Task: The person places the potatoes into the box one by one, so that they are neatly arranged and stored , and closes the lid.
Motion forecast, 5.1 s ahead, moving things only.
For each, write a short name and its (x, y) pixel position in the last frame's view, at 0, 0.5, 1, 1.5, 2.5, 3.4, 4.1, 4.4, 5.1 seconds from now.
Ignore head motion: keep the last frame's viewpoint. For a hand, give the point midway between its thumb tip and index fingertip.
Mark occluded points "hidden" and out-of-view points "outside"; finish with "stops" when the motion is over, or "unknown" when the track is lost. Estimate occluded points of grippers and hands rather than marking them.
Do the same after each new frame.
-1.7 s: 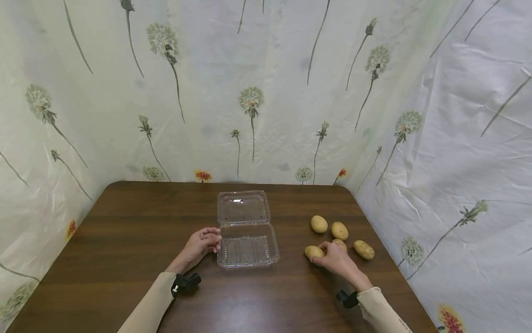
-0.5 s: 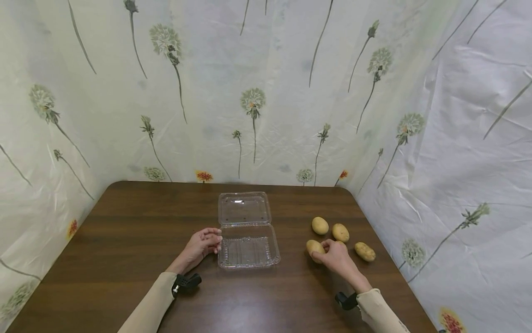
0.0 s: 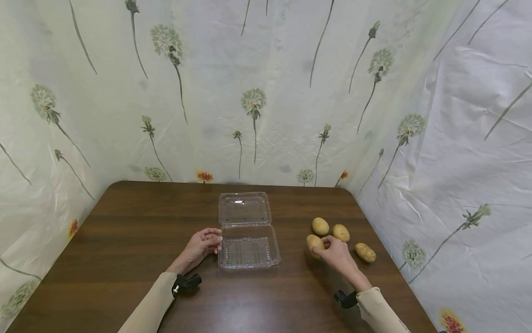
yellow potato: (315, 244) (314, 240) (311, 236) (305, 231) (284, 218) (265, 215) (250, 221) (245, 224) (238, 231)
right hand: (324, 242) (323, 238) (321, 234) (314, 229) (294, 217) (275, 212) (261, 219) (257, 222) (250, 228)

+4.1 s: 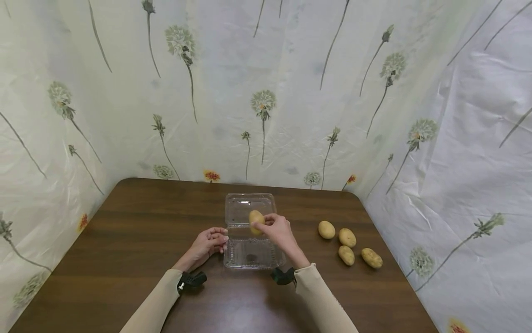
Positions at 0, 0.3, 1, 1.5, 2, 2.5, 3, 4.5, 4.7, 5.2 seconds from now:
yellow potato: (257, 222) (251, 224) (244, 232) (241, 235) (238, 238) (237, 241) stops
right hand: (267, 220) (263, 223) (256, 229) (252, 233) (250, 234) (249, 238) stops

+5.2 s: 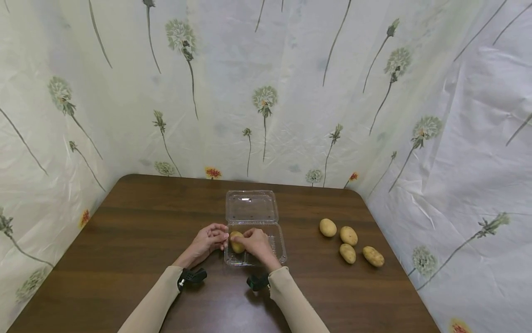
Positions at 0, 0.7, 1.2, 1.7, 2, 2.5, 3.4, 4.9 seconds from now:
right hand: (249, 237) (249, 231) (249, 228) (249, 226) (250, 223) (257, 218) (287, 211) (340, 207)

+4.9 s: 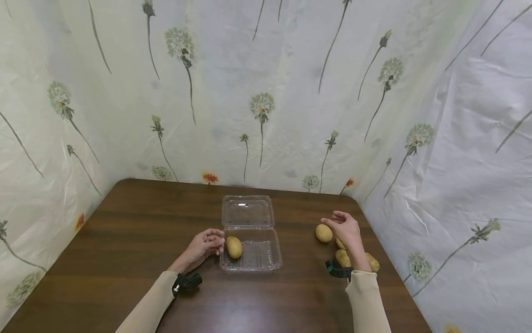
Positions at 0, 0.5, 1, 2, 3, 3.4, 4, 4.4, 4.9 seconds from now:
right hand: (336, 212) (335, 218) (334, 221) (334, 225) (329, 228) stops

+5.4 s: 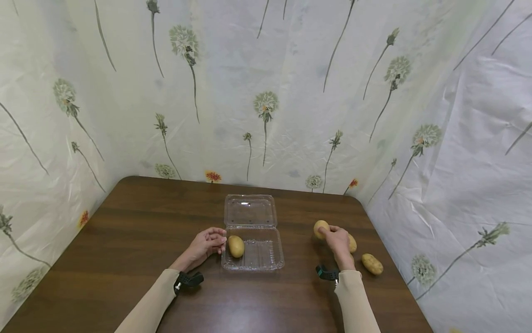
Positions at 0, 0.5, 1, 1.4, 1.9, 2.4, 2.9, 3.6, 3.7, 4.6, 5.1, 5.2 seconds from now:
yellow potato: (321, 229) (318, 226) (310, 220) (305, 219) (294, 218) (279, 221) (265, 228) (259, 232) (258, 234) (251, 242) stops
right hand: (331, 225) (327, 223) (321, 216) (315, 216) (304, 214) (288, 217) (275, 223) (269, 228) (268, 229) (262, 237) stops

